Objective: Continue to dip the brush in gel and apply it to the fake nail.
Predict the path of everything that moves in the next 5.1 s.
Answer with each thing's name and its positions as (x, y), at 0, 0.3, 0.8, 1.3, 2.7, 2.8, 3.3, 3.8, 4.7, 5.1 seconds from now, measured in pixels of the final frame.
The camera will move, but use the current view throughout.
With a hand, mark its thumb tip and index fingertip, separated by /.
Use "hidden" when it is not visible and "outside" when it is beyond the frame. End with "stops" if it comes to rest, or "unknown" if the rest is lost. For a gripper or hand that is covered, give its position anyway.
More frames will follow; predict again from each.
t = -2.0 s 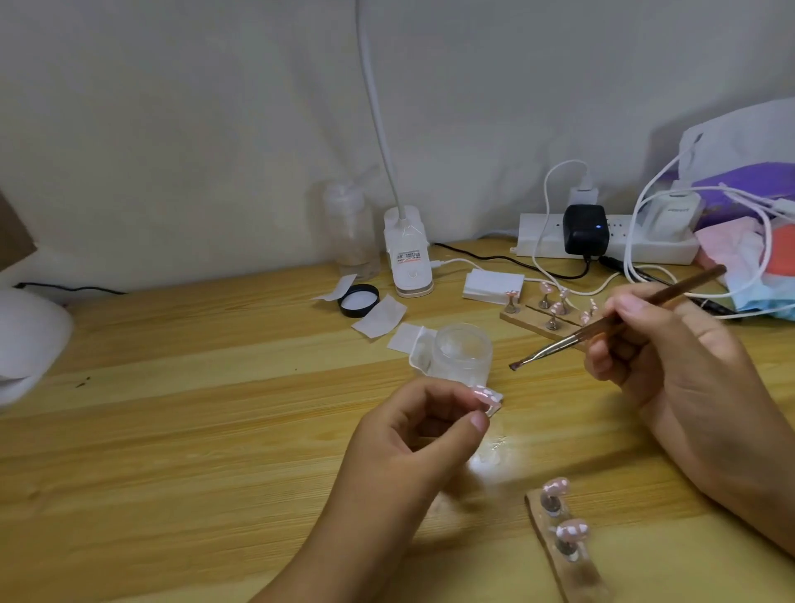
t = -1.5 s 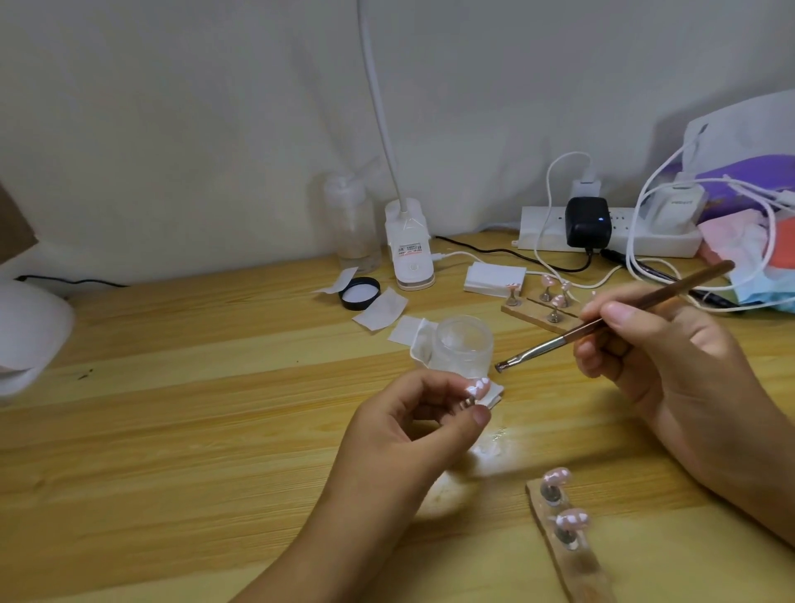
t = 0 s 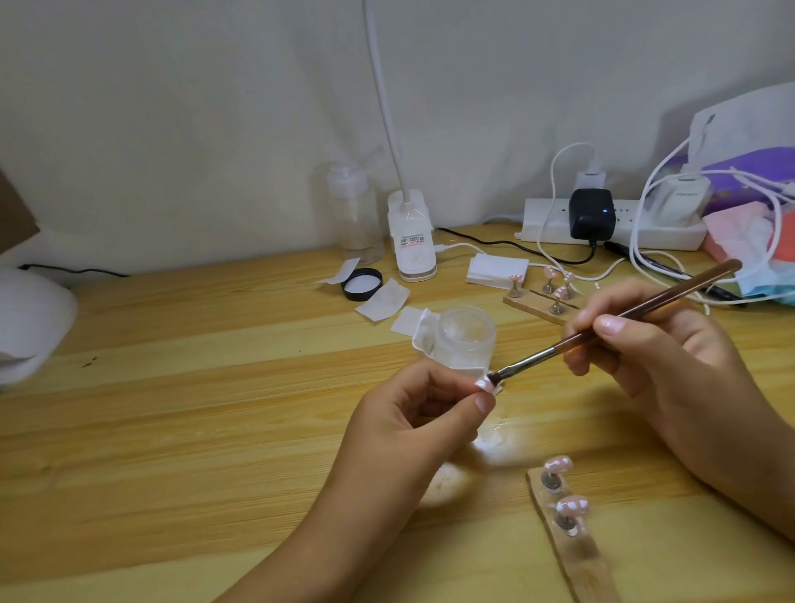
brown-handled nail brush: (615, 322) (620, 318) (613, 315) (611, 325) (623, 324) (621, 327) (625, 325) (623, 327) (616, 327) (633, 312)
pink dotted fake nail on metal stand: (484, 384) (483, 382) (490, 388) (490, 381) (499, 387) (499, 391) (501, 394) (501, 399) (501, 400) (494, 387)
left hand: (493, 403)/(492, 400) (493, 403)/(489, 405) (495, 401)/(504, 395) (488, 395)/(504, 391) (495, 401)/(512, 394) (498, 401)/(514, 397) (495, 405)/(510, 400) (499, 409)/(512, 404) (495, 410)/(507, 411) (502, 387)/(505, 387)
right hand: (605, 329)/(583, 329) (587, 323)/(573, 321) (617, 304)/(574, 313) (594, 308)/(585, 334) (597, 324)/(586, 335) (597, 330)/(580, 338) (598, 325)/(587, 337) (609, 329)/(590, 339) (595, 325)/(586, 339) (611, 311)/(597, 322)

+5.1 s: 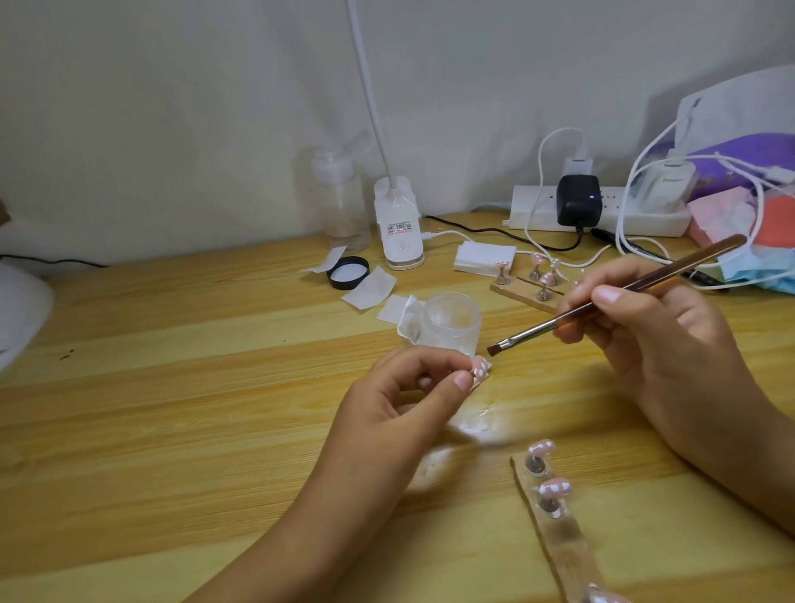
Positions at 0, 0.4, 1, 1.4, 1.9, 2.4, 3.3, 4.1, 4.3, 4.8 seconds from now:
brown-handled nail brush: (616, 295) (600, 308) (610, 301) (602, 307) (603, 307) (626, 282) (602, 297) (600, 301) (602, 297) (609, 310)
pink dotted fake nail on metal stand: (478, 372) (479, 373) (475, 364) (472, 366) (470, 365) (473, 366) (481, 376) (489, 387) stops
left hand: (485, 372)/(489, 371) (478, 382)/(492, 375) (480, 386)/(491, 371) (478, 388)/(485, 374) (477, 386)/(485, 380) (478, 382)/(486, 371) (483, 394)/(492, 393) (489, 402)/(496, 408) stops
right hand: (595, 295)/(581, 305) (584, 309)/(561, 316) (594, 304)/(573, 308) (581, 310)/(557, 313) (588, 309)/(564, 315) (591, 283)/(562, 280) (586, 314)/(559, 304) (577, 318)/(560, 317) (568, 313)/(555, 310) (589, 329)/(574, 326)

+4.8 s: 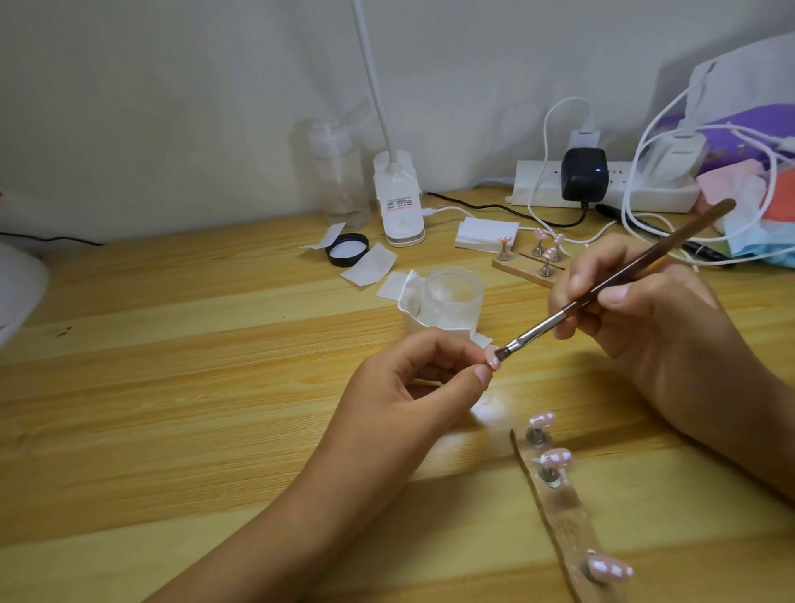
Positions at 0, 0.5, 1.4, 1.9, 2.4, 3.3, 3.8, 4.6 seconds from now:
brown-handled nail brush: (615, 280) (619, 280) (608, 281) (602, 278) (618, 277) (615, 267) (613, 268) (629, 271)
left hand: (494, 371)/(503, 380) (497, 375)/(505, 378) (495, 378)/(499, 381) (496, 376)/(500, 380) (493, 379)/(496, 382) (498, 381)/(499, 384) (488, 369)/(494, 374) (485, 369)/(493, 367)
right hand: (594, 301)/(579, 297) (585, 308)/(571, 307) (583, 300)/(568, 301) (574, 295)/(564, 298) (591, 299)/(571, 299) (589, 270)/(580, 282) (587, 276)/(573, 278) (588, 294)/(576, 286)

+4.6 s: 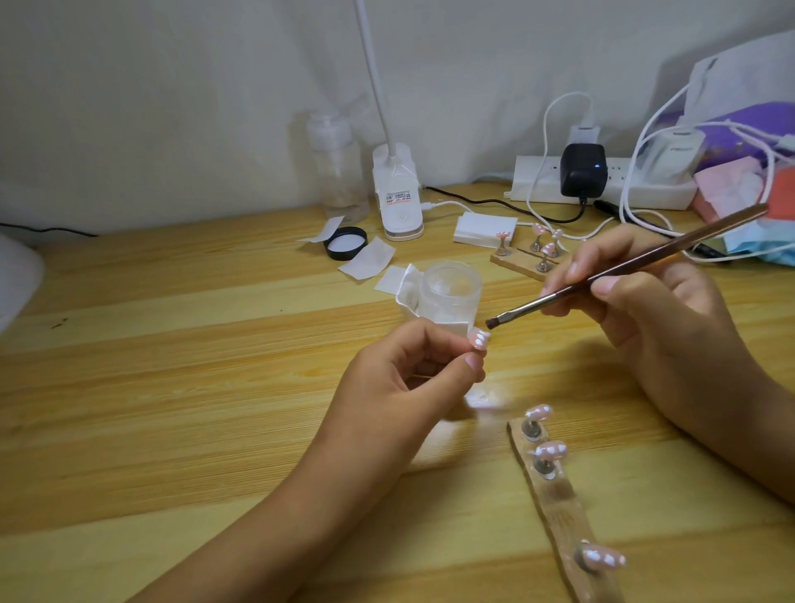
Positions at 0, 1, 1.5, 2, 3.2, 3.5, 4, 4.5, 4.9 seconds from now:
brown-handled nail brush: (626, 266) (618, 268) (608, 279) (613, 279) (576, 275) (576, 275) (581, 274) (605, 259) (601, 264)
pink dotted fake nail on metal stand: (479, 339) (481, 342) (483, 347) (483, 353) (491, 349) (493, 353) (486, 349) (493, 354) (493, 354)
left hand: (482, 362)/(491, 360) (484, 362)/(496, 356) (486, 361)/(496, 364) (483, 366)/(491, 369) (496, 361)/(508, 358) (499, 364)/(509, 364) (495, 360)/(501, 360) (495, 365)/(498, 369) (492, 369)/(498, 372)
right hand: (586, 288)/(573, 281) (579, 286)/(564, 282) (589, 298)/(567, 294) (587, 303)/(568, 299) (569, 272)/(550, 279) (571, 271)/(550, 278) (563, 267)/(555, 278) (574, 255)/(571, 266) (576, 263)/(568, 269)

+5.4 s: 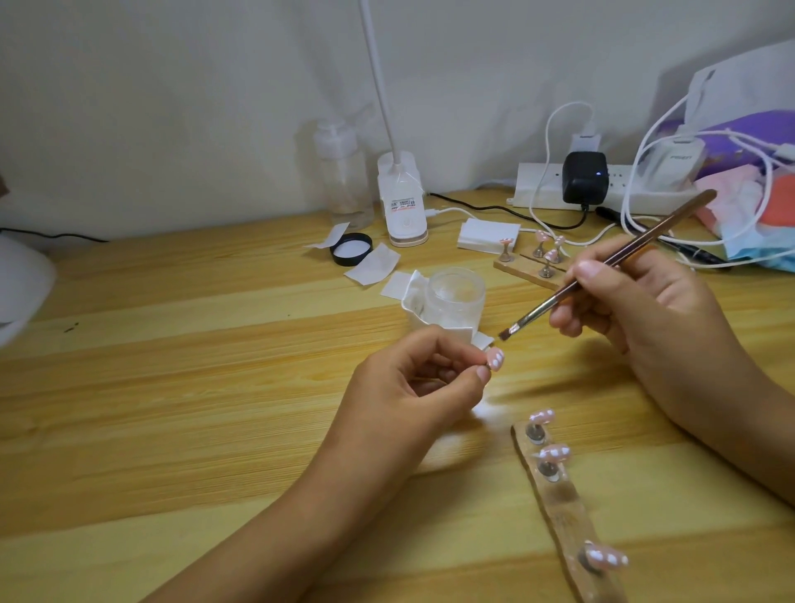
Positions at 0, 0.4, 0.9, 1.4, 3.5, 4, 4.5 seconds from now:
pink dotted fake nail on metal stand: (493, 358) (482, 344) outside outside hidden hidden hidden
pink dotted fake nail on metal stand: (540, 423) (540, 423) (540, 423) (540, 423) hidden (473, 348) (389, 299)
left hand: (490, 372)/(502, 377) (479, 358)/(492, 357) outside (573, 577)/(570, 584) unknown
right hand: (577, 263)/(575, 270) (578, 257)/(576, 263) (585, 246)/(581, 256) (581, 252)/(571, 262) (545, 294)/(535, 288) (570, 274)/(542, 268) (555, 267)/(538, 256)

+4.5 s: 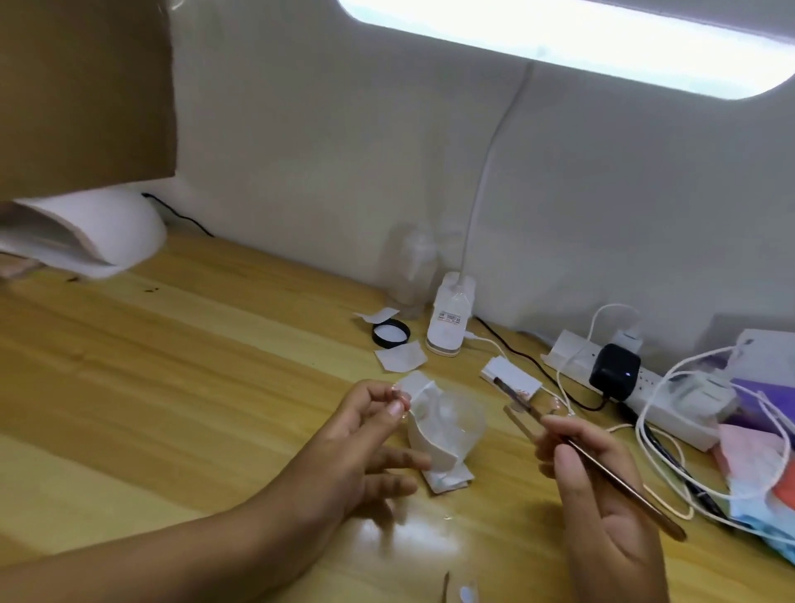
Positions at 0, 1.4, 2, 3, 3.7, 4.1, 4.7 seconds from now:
brown-handled nail brush: (589, 458) (554, 488) (603, 483) (580, 472) (587, 472) (576, 476) (589, 472)
pink dotted fake nail on metal stand: (399, 399) (421, 414) (408, 399) (450, 454) (447, 467) (449, 466) (457, 475)
left hand: (408, 408)/(416, 407) (428, 415)/(441, 419) (420, 409)/(427, 409) (444, 461)/(447, 458) (442, 469)/(450, 472) (445, 477)/(450, 476) (455, 483)/(455, 479)
right hand: (549, 443)/(537, 426) (535, 470)/(495, 464) (583, 466)/(543, 481) (572, 477)/(544, 464) (576, 474)/(549, 463) (567, 481)/(538, 472) (584, 470)/(559, 468)

